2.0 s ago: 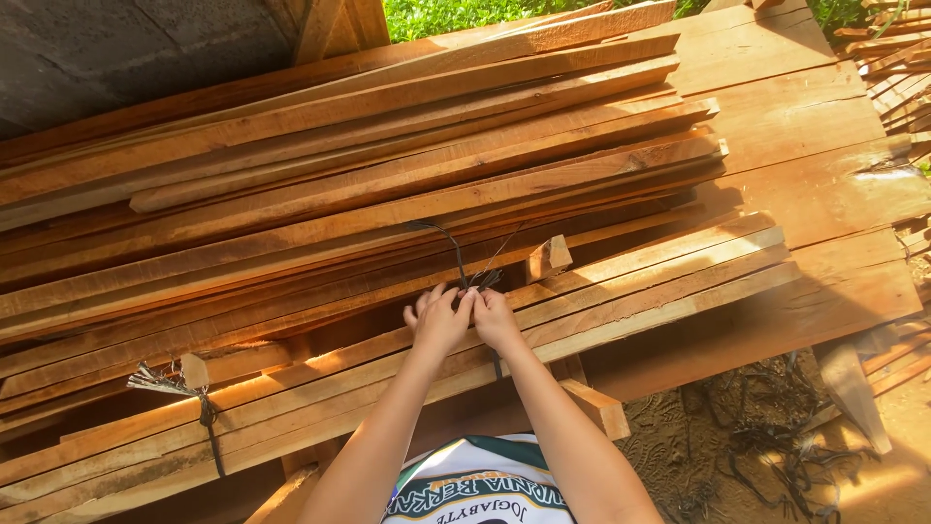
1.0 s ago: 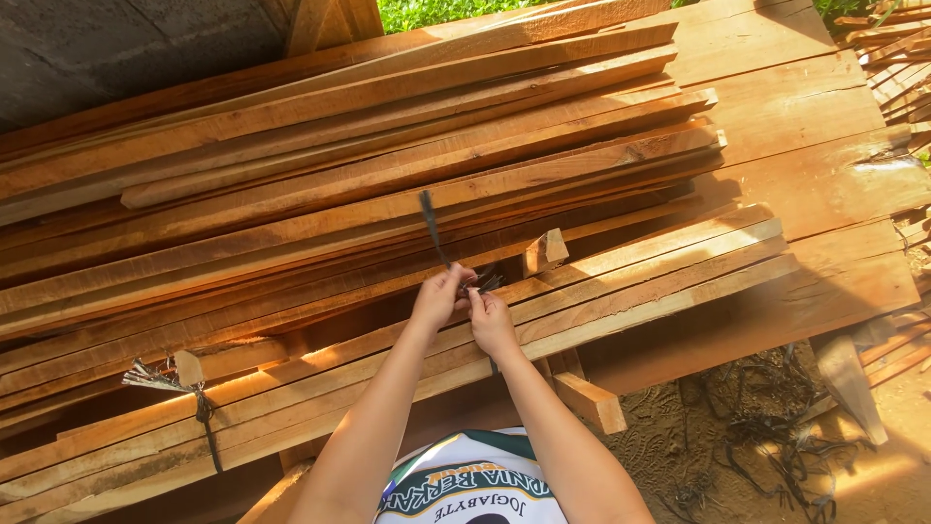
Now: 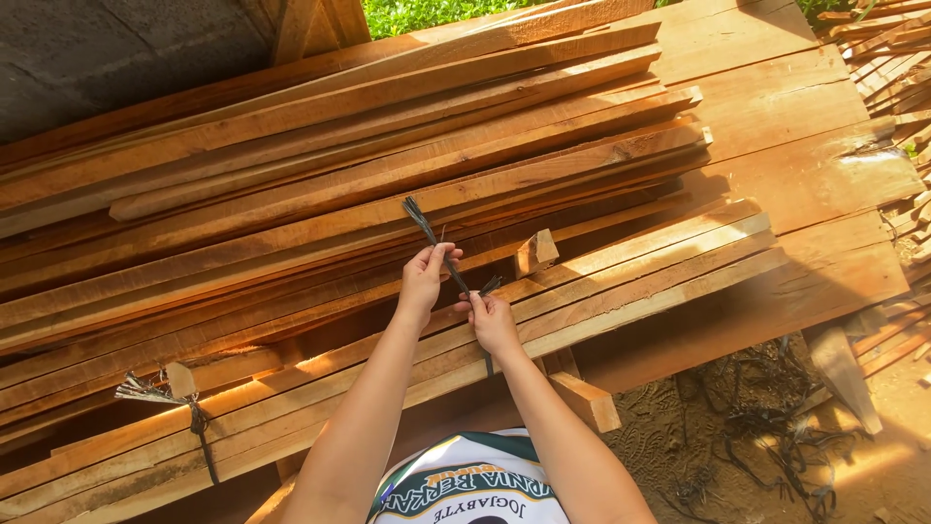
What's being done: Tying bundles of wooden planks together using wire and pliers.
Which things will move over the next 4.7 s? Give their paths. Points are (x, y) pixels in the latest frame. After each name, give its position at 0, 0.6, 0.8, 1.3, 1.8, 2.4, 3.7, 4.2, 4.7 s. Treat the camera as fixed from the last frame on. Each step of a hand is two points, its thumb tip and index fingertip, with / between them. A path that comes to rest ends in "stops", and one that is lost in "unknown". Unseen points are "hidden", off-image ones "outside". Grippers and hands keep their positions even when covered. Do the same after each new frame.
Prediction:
left hand: (444, 246)/(454, 246) (465, 281)/(472, 297) (462, 285)/(462, 304) (463, 297)/(466, 294) (457, 297)/(457, 297) (457, 298)/(460, 299) (456, 277)/(458, 287) (470, 284)/(460, 291) (460, 297)/(463, 304)
right hand: (471, 294)/(457, 300) (465, 294)/(456, 307) (471, 292)/(464, 295) (473, 281)/(467, 283) (462, 309)/(457, 304) (471, 303)/(457, 292) (461, 296)/(454, 305) (467, 320)/(473, 327) (468, 314)/(475, 319)

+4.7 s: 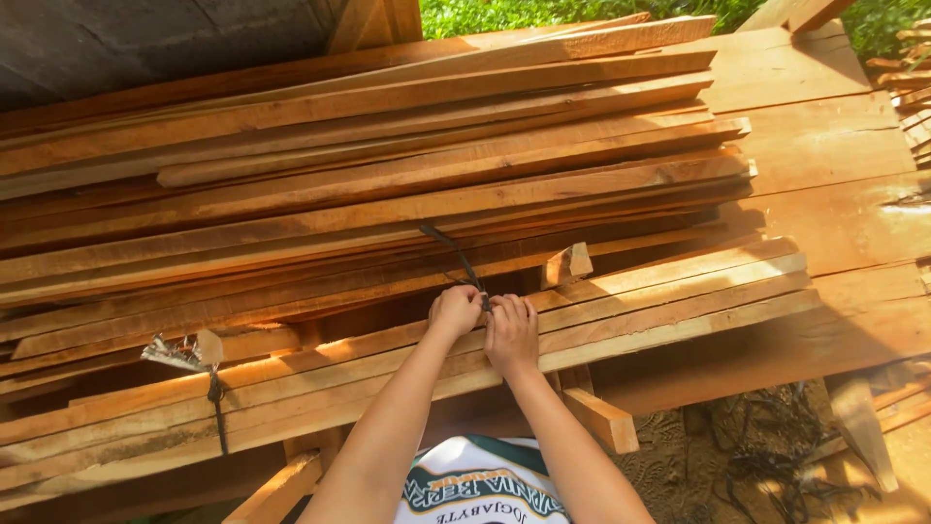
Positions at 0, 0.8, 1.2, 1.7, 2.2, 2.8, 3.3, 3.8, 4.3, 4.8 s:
black plastic tying cord: (484, 300) (493, 304) (500, 308) (489, 313) (487, 319) (488, 320) (486, 320) (486, 310) stops
left hand: (477, 297)/(479, 304) (490, 293)/(488, 307) (487, 281)/(494, 300) (485, 276)/(493, 293) (492, 289)/(495, 304) (475, 270)/(475, 282) (491, 295)/(491, 306) (480, 287)/(486, 300) (476, 282)/(482, 296) (492, 284)/(487, 300)
right hand: (485, 313)/(491, 319) (494, 312)/(498, 322) (496, 313)/(496, 329) (484, 333)/(491, 338) (485, 333)/(490, 337) (485, 334)/(489, 338) (485, 332)/(490, 337) (488, 315)/(490, 325) (484, 326)/(489, 336) (482, 328)/(484, 333)

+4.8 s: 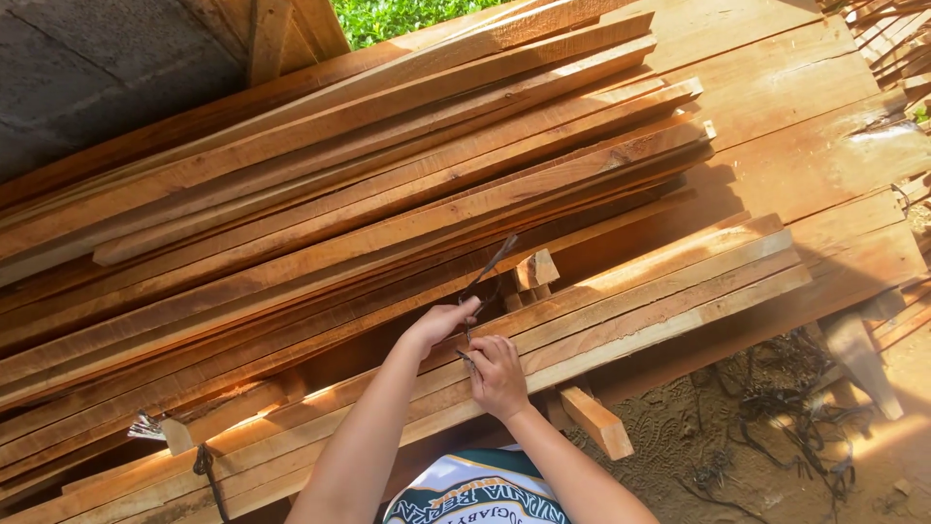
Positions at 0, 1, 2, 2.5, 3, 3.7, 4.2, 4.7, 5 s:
black plastic tying cord: (467, 335) (466, 326) (460, 314) (457, 314) (466, 314) stops
left hand: (473, 304)/(472, 318) (457, 292)/(466, 303) (449, 297)/(456, 317) (445, 292)/(457, 311) (464, 334)/(472, 311) stops
right hand: (464, 359)/(468, 362) (472, 337)/(475, 339) (463, 322)/(461, 318) (461, 321)/(457, 323) (464, 314)/(466, 335) (464, 315)/(465, 332) (467, 316)/(466, 330) (460, 332)/(478, 317) (468, 331)/(459, 325)

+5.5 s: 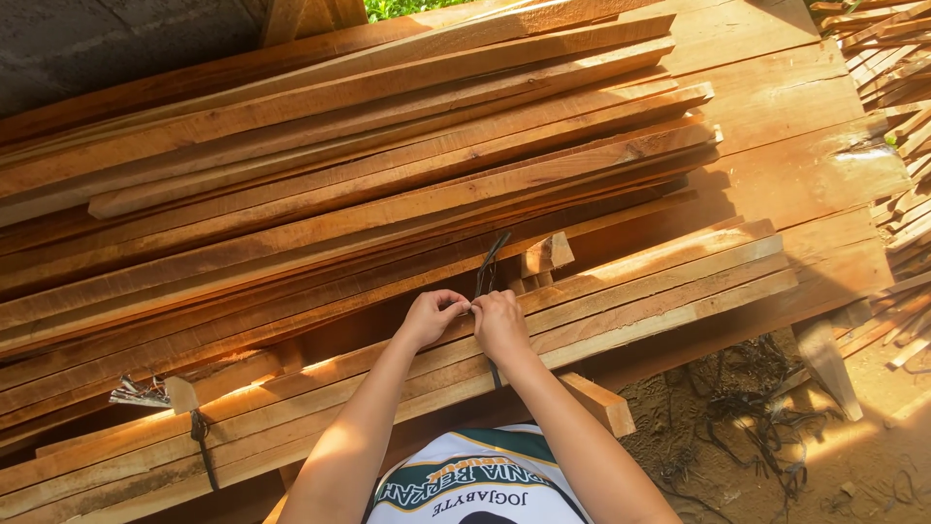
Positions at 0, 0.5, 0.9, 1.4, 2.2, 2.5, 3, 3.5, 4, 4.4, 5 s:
left hand: (466, 308)/(467, 307) (468, 308)/(469, 307) (469, 309)/(469, 308) (459, 309)/(461, 308) (451, 303)/(450, 303) (468, 296)/(465, 293) (476, 305)/(474, 303) (476, 305)/(477, 305) (377, 344)/(361, 330) (385, 344)/(362, 348) (359, 356)/(363, 360)
right hand: (475, 309)/(475, 310) (476, 315)/(476, 317) (462, 324)/(471, 324) (476, 316)/(480, 319) (491, 336)/(497, 341) (472, 312)/(474, 301) (473, 286)/(473, 292) (480, 272)/(475, 278) (400, 323)/(405, 316) (394, 362)/(429, 328) (400, 370)/(428, 323)

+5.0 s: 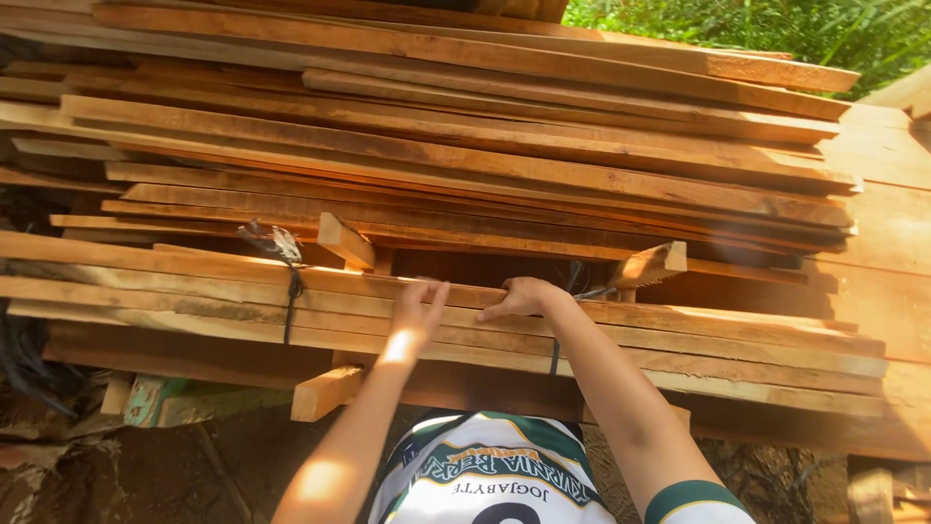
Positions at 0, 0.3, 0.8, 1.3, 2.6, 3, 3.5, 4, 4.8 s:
tied bundle of wooden planks: (429, 323) (427, 320) (422, 316) (433, 317) (442, 344) (440, 345) (455, 350) (450, 352) (465, 348)
black plastic tying cord: (570, 293) (570, 293) (562, 278) (571, 276) (594, 379) (587, 387) (611, 393) (599, 390) (596, 382)
left hand: (447, 294)/(447, 300) (405, 360)/(422, 371) (378, 302)/(409, 327) (391, 315)/(418, 326) (446, 369)/(448, 357) (498, 389)/(507, 326) (502, 384)/(492, 330) (573, 336)/(561, 341) (633, 347)/(594, 336)
right hand: (477, 321)/(505, 298) (482, 317)/(505, 302) (476, 305)/(492, 300) (470, 297)/(486, 292) (495, 375)/(499, 323) (497, 377)/(503, 337) (522, 382)/(530, 332) (581, 402)/(571, 410) (661, 361)/(605, 348)

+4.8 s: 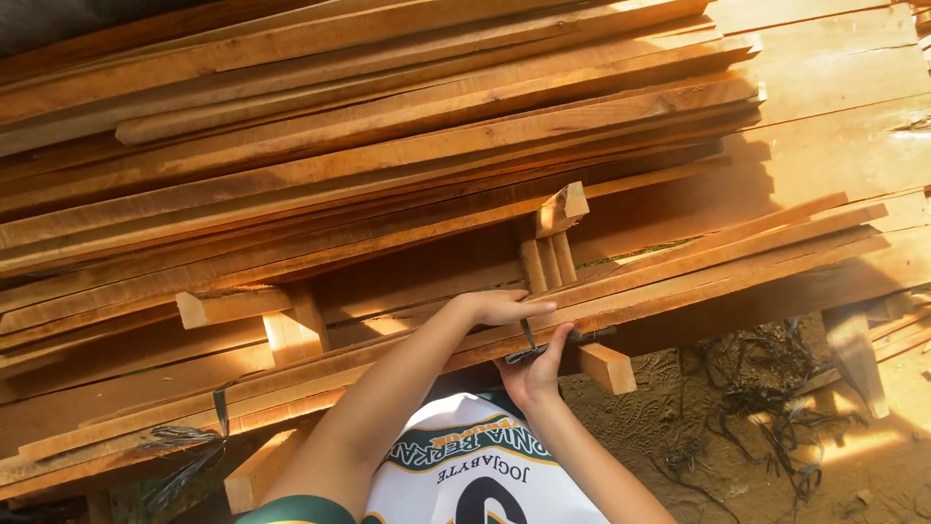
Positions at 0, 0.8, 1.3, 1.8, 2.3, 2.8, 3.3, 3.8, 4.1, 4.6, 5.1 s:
tied bundle of wooden planks: (386, 364) (369, 365) (360, 363) (353, 383) (345, 377) (344, 386) (368, 359) (376, 362) (382, 360) (359, 339) (365, 339)
black plastic tying cord: (532, 348) (523, 348) (518, 354) (509, 367) (475, 356) (424, 349) (473, 341) (514, 347) (523, 351) (495, 328) (493, 301)
left hand: (553, 306)/(524, 298) (471, 373)/(459, 325) (394, 390)/(375, 328) (386, 403)/(348, 370) (182, 502)/(228, 460) (156, 434)/(201, 416) (218, 437)/(245, 419) (333, 387)/(359, 388) (340, 367)/(364, 369) (328, 362)/(350, 360) (358, 354)/(383, 377)
right hand: (579, 317)/(532, 311) (519, 361)/(524, 330) (409, 383)/(394, 331) (401, 391)/(387, 344) (186, 398)/(228, 384) (155, 403)/(198, 398) (211, 367)/(239, 361) (398, 316)/(434, 322) (393, 320)/(429, 327) (361, 299)/(410, 299) (389, 268)/(395, 271)

